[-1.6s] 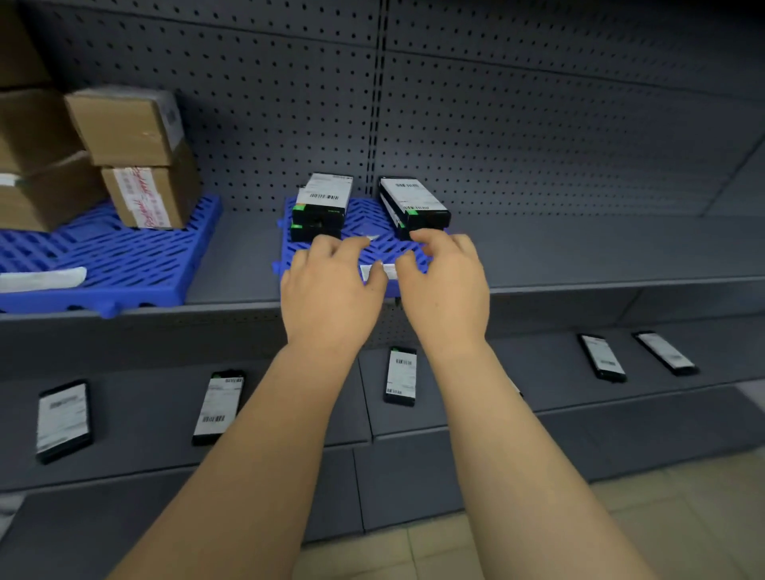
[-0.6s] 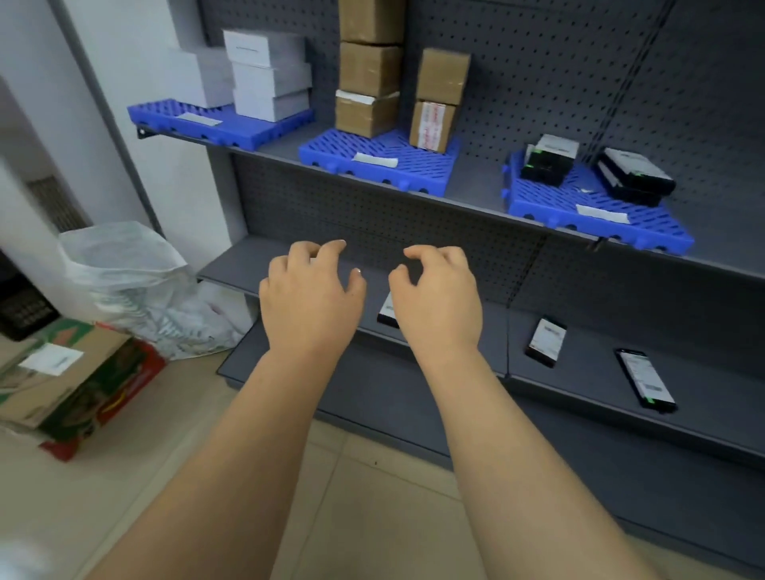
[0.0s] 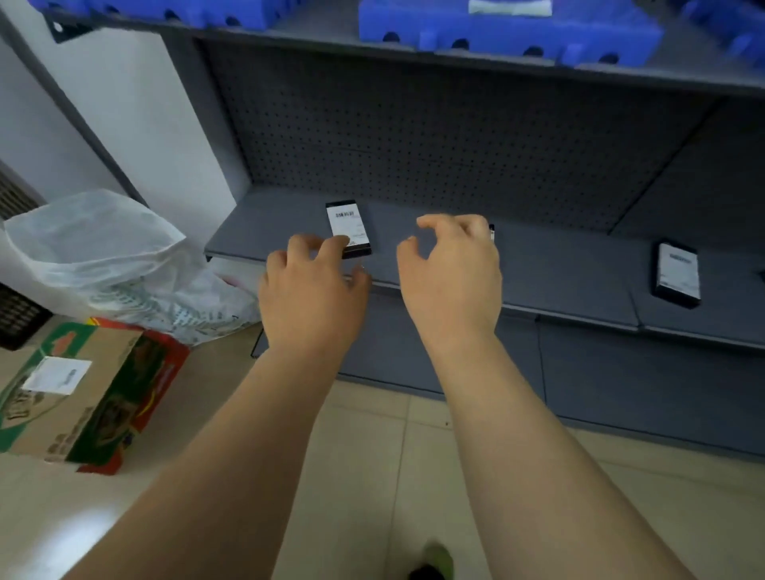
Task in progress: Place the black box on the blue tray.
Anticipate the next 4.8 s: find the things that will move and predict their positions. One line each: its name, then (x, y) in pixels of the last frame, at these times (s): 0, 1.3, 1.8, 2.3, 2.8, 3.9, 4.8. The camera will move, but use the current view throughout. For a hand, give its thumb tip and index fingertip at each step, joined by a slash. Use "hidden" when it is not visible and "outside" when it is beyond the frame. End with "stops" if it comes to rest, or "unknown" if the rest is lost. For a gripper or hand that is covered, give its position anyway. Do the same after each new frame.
black box with white label: (348, 227) (359, 213) (413, 220) (432, 225) (500, 222) hidden outside
black box with white label: (493, 234) (493, 234) (473, 246) (495, 240) (612, 259) hidden outside
left hand: (356, 263)/(339, 232) (377, 231)/(364, 211) (428, 237)/(418, 216) (447, 247)/(435, 221) (519, 271)/(502, 221) unknown
right hand: (413, 233)/(420, 214) (404, 229)/(413, 217) (456, 255)/(472, 237) (480, 252)/(491, 230) (573, 289)/(589, 250) unknown

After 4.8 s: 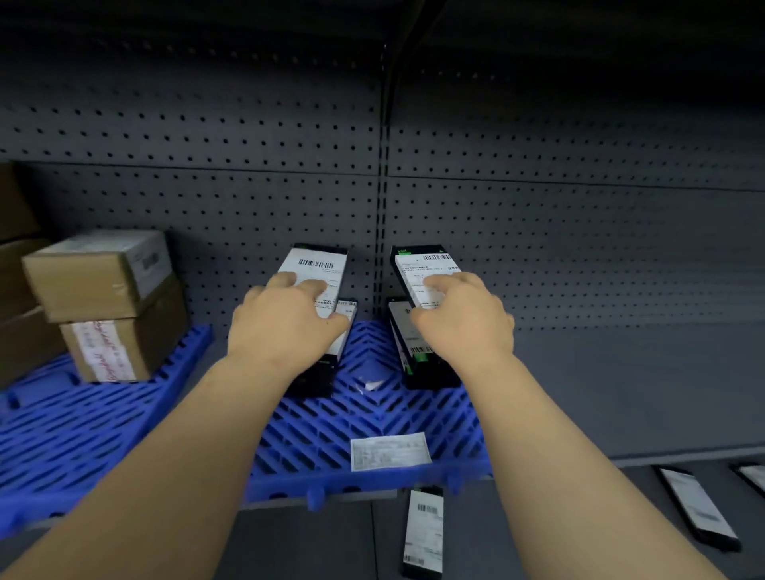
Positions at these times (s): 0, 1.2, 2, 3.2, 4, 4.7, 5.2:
black box with white label: (310, 281) (363, 314) (383, 430) stops
black box with white label: (429, 280) (418, 318) (418, 328) stops
black box with white label: (545, 536) (545, 536) (545, 536) (545, 536) (545, 534) (489, 501) (473, 499)
left hand: (343, 310)/(320, 275) (381, 303)/(354, 286) (608, 525)/(548, 463) outside (520, 541)/(501, 522) (453, 533)/(431, 513) (453, 543)/(430, 511)
right hand: (416, 304)/(427, 274) (433, 291)/(433, 276) (684, 520)/(648, 462) outside (548, 548)/(551, 520) (490, 531)/(496, 500) (474, 532)/(481, 501)

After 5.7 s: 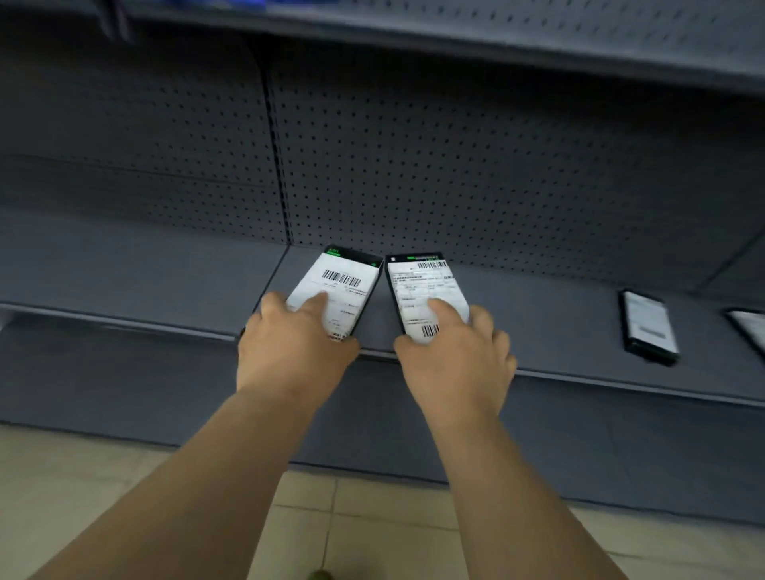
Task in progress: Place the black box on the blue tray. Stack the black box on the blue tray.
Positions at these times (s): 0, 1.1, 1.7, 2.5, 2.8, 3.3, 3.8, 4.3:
black box with white label: (332, 295) hidden outside outside outside outside hidden hidden
black box with white label: (427, 299) hidden outside outside outside outside hidden hidden

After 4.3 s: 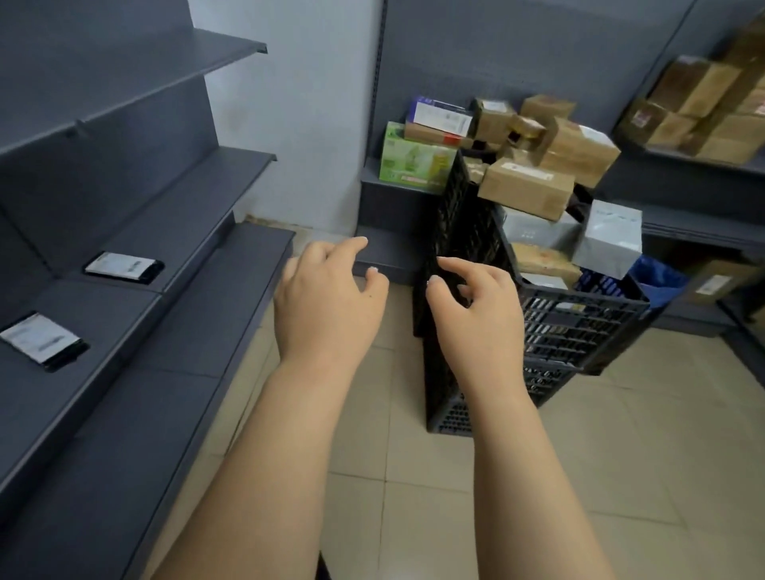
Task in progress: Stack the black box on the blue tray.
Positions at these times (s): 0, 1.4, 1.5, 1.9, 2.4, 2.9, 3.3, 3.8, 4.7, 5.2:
black box with white label: (42, 340) (42, 340) (42, 340) (42, 340) (42, 340) (42, 340) (44, 336) (13, 335) hidden hidden
black box with white label: (123, 267) (123, 267) (123, 267) (123, 267) (113, 267) (84, 273) (62, 298) (46, 298) hidden hidden
left hand: (368, 266)/(359, 232) (154, 161)/(125, 158) (157, 176)/(128, 174) (140, 246)/(116, 245) (90, 279)/(65, 276) (71, 297)/(40, 298) (69, 333)/(31, 340) (47, 325)/outside unknown
right hand: (432, 275)/(434, 251) (166, 151)/(150, 144) (168, 164)/(151, 159) (146, 240)/(132, 234) (115, 271)/(104, 261) (97, 282)/(80, 268) (78, 307)/(56, 294) (67, 306)/(37, 295) unknown

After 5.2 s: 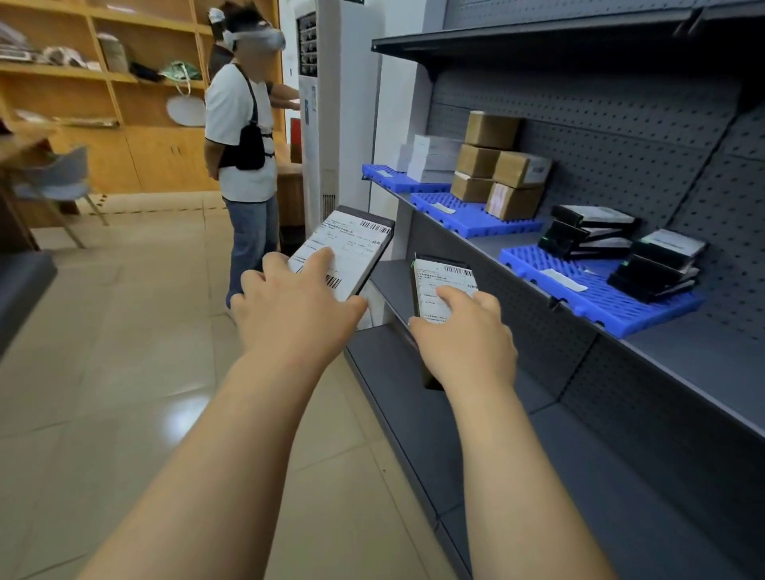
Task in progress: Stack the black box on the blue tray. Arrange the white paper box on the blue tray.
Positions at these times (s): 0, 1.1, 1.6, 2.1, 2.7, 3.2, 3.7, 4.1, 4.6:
black box with white label: (342, 254) (496, 176) (582, 180) (608, 204) stops
black box with white label: (445, 293) (563, 198) (689, 219) (697, 243) (740, 270) stops
left hand: (355, 288)/(324, 243) (488, 191)/(490, 167) (576, 189)/(575, 173) (603, 210)/(591, 202) (584, 173)/(575, 174) (418, 139)/(420, 134) (345, 134)/(346, 126) (362, 124)/(365, 115) (385, 129)/(392, 123)
right hand: (420, 312)/(442, 278) (520, 193)/(551, 181) (623, 205)/(661, 195) (645, 225)/(674, 222) (623, 173)/(639, 172) (437, 147)/(448, 140) (369, 137)/(377, 129) (379, 131)/(388, 123) (389, 139)/(400, 128)

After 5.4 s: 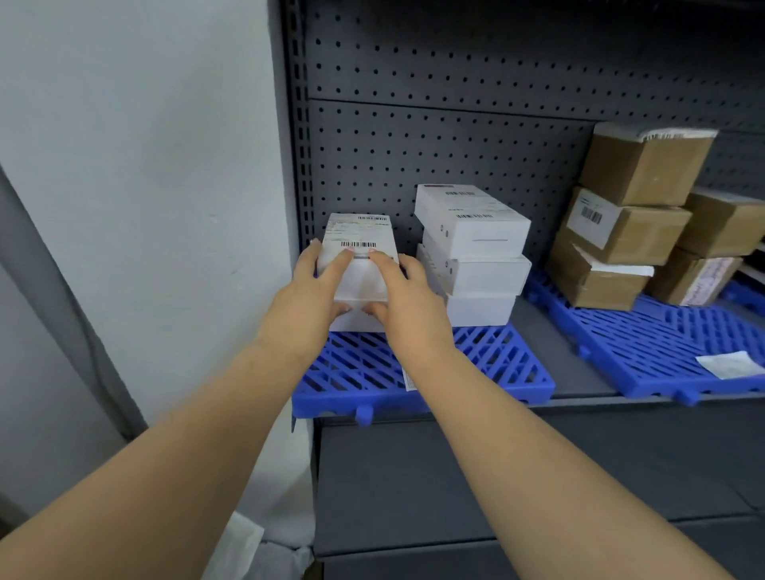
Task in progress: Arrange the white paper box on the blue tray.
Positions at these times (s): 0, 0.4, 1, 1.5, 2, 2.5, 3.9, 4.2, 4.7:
stack of two white paper boxes: (357, 273) (338, 272) stops
stack of three white paper boxes: (471, 256) (471, 256) (471, 256) (471, 256) (471, 256) (473, 256) (485, 255) (489, 255) (493, 251)
left hand: (343, 298)/(344, 244) (320, 295)/(325, 245) (315, 294)/(326, 247) (329, 295)/(330, 216) (437, 288)/(438, 232) (472, 287)/(478, 217) (465, 294)/(482, 230) (468, 296)/(494, 228) (478, 315)/(495, 269)
right hand: (376, 297)/(373, 247) (359, 302)/(353, 248) (351, 299)/(353, 252) (364, 296)/(372, 238) (470, 292)/(473, 248) (501, 296)/(523, 231) (490, 282)/(511, 235) (490, 288)/(510, 238) (522, 317)/(522, 285)

